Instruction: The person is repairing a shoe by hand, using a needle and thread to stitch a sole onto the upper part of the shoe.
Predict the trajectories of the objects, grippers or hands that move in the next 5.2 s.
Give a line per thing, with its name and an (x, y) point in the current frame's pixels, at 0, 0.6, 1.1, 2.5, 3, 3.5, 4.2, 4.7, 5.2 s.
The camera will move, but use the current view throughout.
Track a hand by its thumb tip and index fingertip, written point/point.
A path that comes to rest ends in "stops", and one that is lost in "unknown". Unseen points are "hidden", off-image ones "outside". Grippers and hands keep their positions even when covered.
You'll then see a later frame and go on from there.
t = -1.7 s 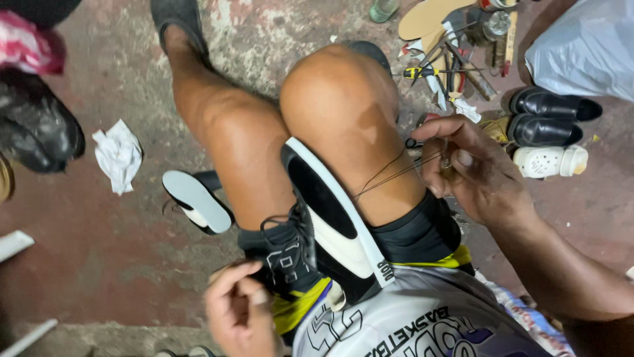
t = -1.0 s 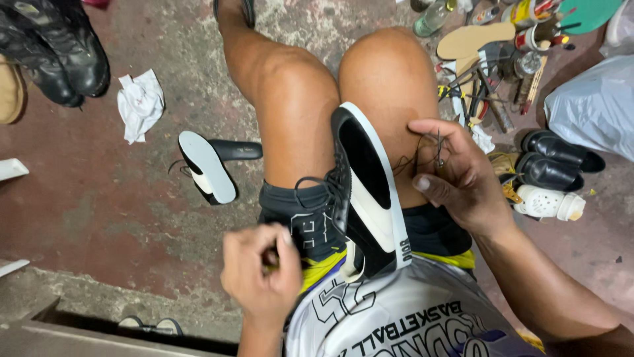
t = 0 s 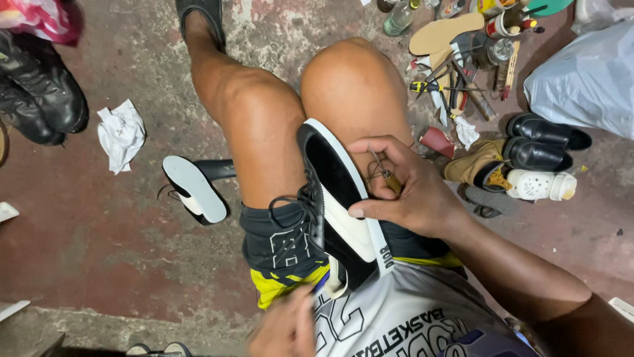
black and white Dior sneaker: (343, 208) (323, 217) (327, 211) (346, 212) (315, 233) (339, 244) (329, 224) (335, 220) (339, 221)
wooden-handled stitching awl: (389, 178) (393, 189) (365, 181) (379, 179) (442, 131) (334, 228) (350, 194) (360, 187) (357, 192)
dark stitching thread: (373, 170) (367, 170) (397, 147) (386, 139) (376, 143) (384, 144) stops
left hand: (294, 299)/(293, 290) (310, 249)/(319, 252) (319, 250)/(315, 233) (378, 276)/(349, 257) (298, 264)/(307, 223) (310, 286)/(344, 211) (325, 267)/(328, 227) (345, 260)/(347, 246) (351, 263)/(353, 239)
right hand: (354, 211)/(350, 149) (378, 233)/(366, 142) (373, 201)/(372, 185) (347, 180)/(368, 189) (438, 142)/(418, 132) (375, 232)/(348, 219) (390, 205)/(361, 191) (387, 190)/(366, 184) (376, 192)/(362, 192)

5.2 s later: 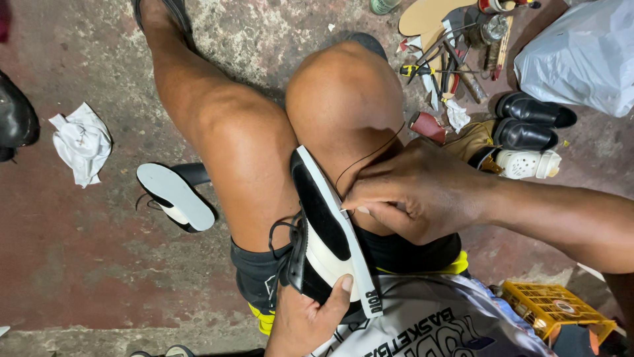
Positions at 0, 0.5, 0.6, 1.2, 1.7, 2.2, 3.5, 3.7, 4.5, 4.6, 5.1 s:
black and white Dior sneaker: (329, 236) (331, 233) (337, 227) (347, 221) (344, 216) (335, 220) (330, 236) (332, 238) (329, 237) (333, 237) (328, 242)
wooden-handled stitching awl: (347, 209) (377, 197) (393, 193) (406, 180) (405, 173) (393, 182) hidden hidden hidden (351, 212) hidden
dark stitching thread: (367, 157) (367, 157) (373, 150) (386, 142) (383, 138) (376, 136) (355, 144) (360, 146) stops
left hand: (345, 279)/(344, 254) (335, 287)/(330, 271) (302, 299)/(306, 294) (298, 279)/(286, 277) (297, 273)/(287, 263) (306, 290)/(311, 289) (313, 265)/(323, 262) (314, 266)/(325, 263) (314, 264)/(318, 259) (312, 264)/(318, 260) (309, 269)/(316, 269)
right hand: (368, 207)/(353, 209) (354, 206)/(355, 203) (365, 199)/(362, 196) (382, 188)/(377, 187) (377, 184)/(373, 181) (366, 190)/(361, 188) (365, 216)/(358, 210) (367, 220)/(362, 214) (366, 215)/(361, 209) (364, 218)/(365, 208) (357, 215)/(395, 188)

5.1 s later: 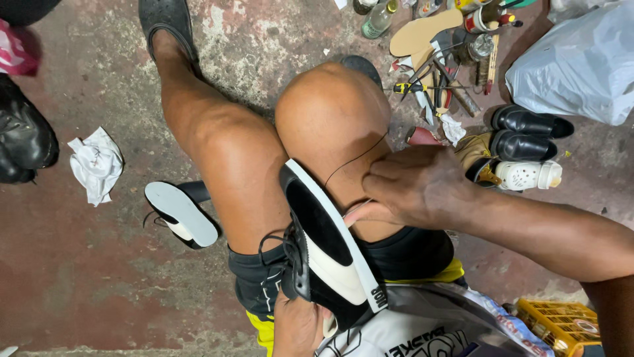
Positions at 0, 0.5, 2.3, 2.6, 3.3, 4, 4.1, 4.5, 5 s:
black and white Dior sneaker: (328, 248) (325, 249) (336, 229) (334, 229) (332, 234) (331, 236) (330, 225) (326, 229) (324, 239)
wooden-handled stitching awl: hidden hidden hidden hidden (393, 191) (375, 202) (372, 193) (370, 197) (369, 210)
dark stitching thread: (355, 159) (360, 204) (373, 190) (366, 186) (364, 197) (363, 193) (359, 186) (352, 190) (350, 188)
left hand: (310, 277)/(317, 276) (257, 304)/(257, 283) (382, 251)/(334, 164) (384, 246)/(329, 160) (299, 290)/(284, 281) (236, 341)/outside (237, 339)/(231, 349) (303, 283)/(297, 294) (287, 289)/(282, 324)
right hand: (353, 220)/(388, 193) (380, 196)/(417, 179) (572, 72)/(576, 59) (417, 204)/(398, 181) (384, 210)/(372, 170) (339, 237)/(338, 177) (339, 235)/(338, 176) (337, 236)/(333, 177) (350, 255)/(339, 163)

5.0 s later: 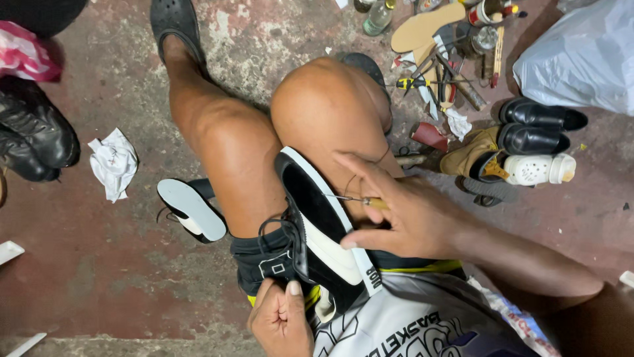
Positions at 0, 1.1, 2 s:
black and white Dior sneaker: (325, 230) (329, 242) (328, 232)
wooden-handled stitching awl: (369, 201) (344, 213) hidden
dark stitching thread: (352, 181) (371, 157) (362, 176)
left hand: (292, 279)/(287, 312) (309, 290)/(307, 309) (307, 332)/(296, 306)
right hand: (350, 245)/(340, 157) (311, 215)/(337, 217) (394, 165)/(389, 172)

